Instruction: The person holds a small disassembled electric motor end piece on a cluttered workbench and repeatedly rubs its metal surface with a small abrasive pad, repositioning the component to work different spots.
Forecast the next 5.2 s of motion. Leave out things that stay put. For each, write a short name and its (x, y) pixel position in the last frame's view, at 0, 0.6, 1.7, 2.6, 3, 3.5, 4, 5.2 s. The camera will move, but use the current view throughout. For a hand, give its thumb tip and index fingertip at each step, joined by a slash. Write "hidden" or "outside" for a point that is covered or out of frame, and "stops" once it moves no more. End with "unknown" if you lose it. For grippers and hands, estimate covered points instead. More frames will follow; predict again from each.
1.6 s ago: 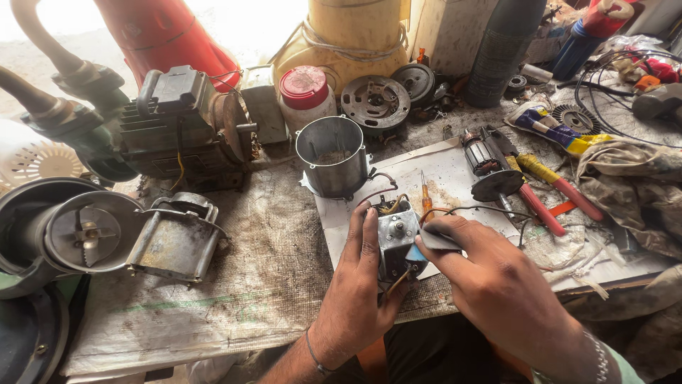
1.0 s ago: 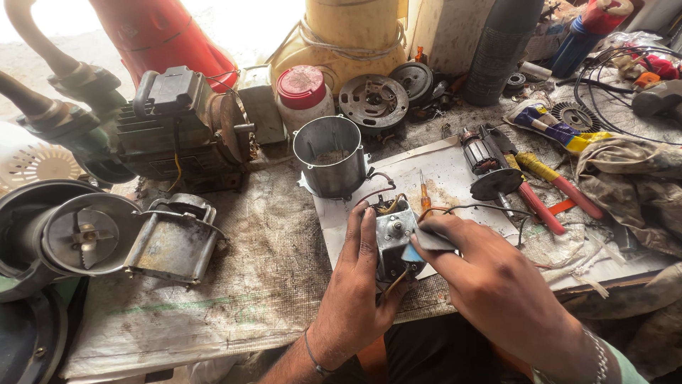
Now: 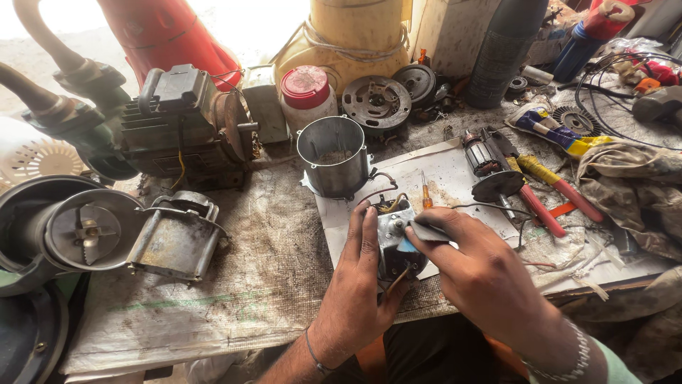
folded gray and blue sandpaper: (423, 235) (423, 234) (426, 232) (437, 241) (429, 234) (438, 242) stops
right hand: (445, 264)/(415, 233) (444, 262)/(415, 231) (452, 262)/(425, 239) (448, 262)/(430, 244) (452, 264)/(420, 239) (456, 264)/(430, 242) stops

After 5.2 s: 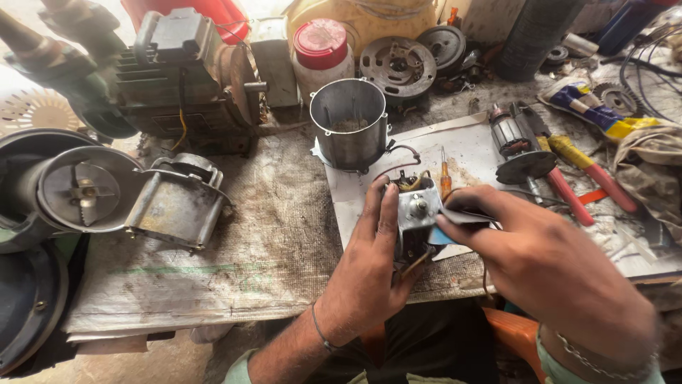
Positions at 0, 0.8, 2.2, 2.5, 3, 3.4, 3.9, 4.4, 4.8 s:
folded gray and blue sandpaper: (456, 221) (449, 213) (452, 204) (453, 199) (454, 204) (458, 210) (456, 212) (449, 201) (449, 201)
left hand: (418, 267)/(387, 186) (418, 267)/(383, 185) (424, 266)/(390, 182) (423, 266)/(390, 183) (425, 267)/(391, 183) (436, 268)/(387, 182) (428, 270)/(392, 184) (433, 266)/(383, 188) (432, 265)/(383, 192)
right hand: (470, 244)/(440, 219) (474, 233)/(440, 216) (477, 229)/(456, 216) (456, 208)/(452, 207) (467, 212)/(464, 212) (475, 235)/(445, 215) (478, 242)/(441, 210) (468, 228)/(437, 199) (471, 233)/(437, 202)

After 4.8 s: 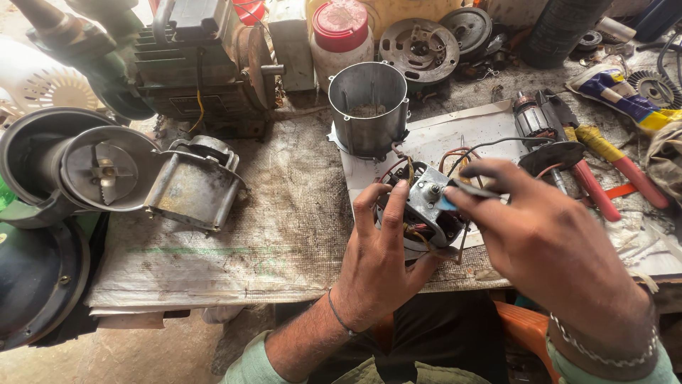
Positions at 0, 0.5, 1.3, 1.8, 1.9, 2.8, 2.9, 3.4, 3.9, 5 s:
folded gray and blue sandpaper: (467, 192) (468, 196) (472, 206) (468, 215) (479, 190) (467, 188) (466, 187) (464, 184) (473, 208) (465, 210)
left hand: (445, 256)/(399, 180) (443, 254)/(407, 181) (444, 254)/(416, 185) (444, 254)/(417, 184) (447, 254)/(417, 185) (440, 254)/(411, 183) (437, 253)/(411, 183) (433, 255)/(410, 181) (433, 257)/(413, 185) (448, 254)/(398, 194)
right hand: (488, 225)/(454, 192) (485, 217)/(450, 194) (491, 221)/(454, 199) (479, 232)/(443, 212) (496, 215)/(462, 194) (482, 198)/(463, 191) (481, 202)/(461, 193) (481, 198)/(459, 185) (490, 223)/(461, 209) (465, 233)/(452, 200)

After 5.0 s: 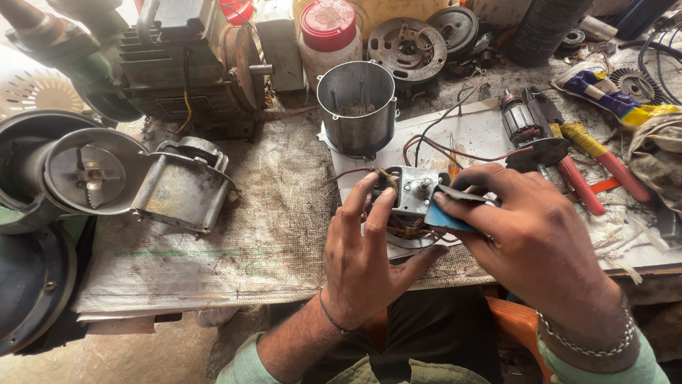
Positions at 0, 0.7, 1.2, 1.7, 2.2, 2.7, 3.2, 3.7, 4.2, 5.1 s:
folded gray and blue sandpaper: (455, 207) (462, 212) (465, 203) (459, 194) (456, 199) (462, 193) (452, 207) (450, 207) (483, 182) (467, 183)
left hand: (440, 251)/(389, 192) (433, 252)/(424, 202) (432, 251)/(422, 201) stops
right hand: (455, 229)/(443, 197) (474, 225)/(473, 218) (489, 225)/(472, 215) (484, 216)/(462, 201) (465, 221)/(448, 204) (482, 214)/(473, 207) (467, 226)/(462, 213) (460, 233)/(431, 208) (471, 204)/(469, 192) (464, 196)/(460, 189)

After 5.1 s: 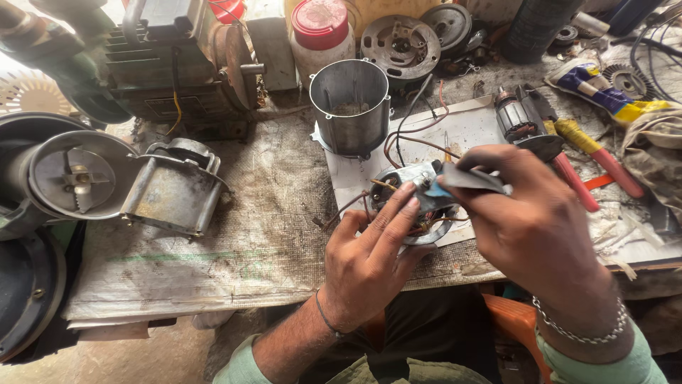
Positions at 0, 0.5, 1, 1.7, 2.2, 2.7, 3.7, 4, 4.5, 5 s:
folded gray and blue sandpaper: (462, 181) (462, 184) (472, 180) (467, 181) (467, 180) (460, 192) stops
right hand: (459, 195)/(455, 188) (468, 209)/(441, 186) (468, 205)/(457, 192) (477, 207)/(457, 193) (467, 209)/(441, 186) (463, 222)/(429, 196) (460, 216)/(447, 193) (458, 222)/(435, 193) (462, 218)/(449, 200) (466, 217)/(450, 201)

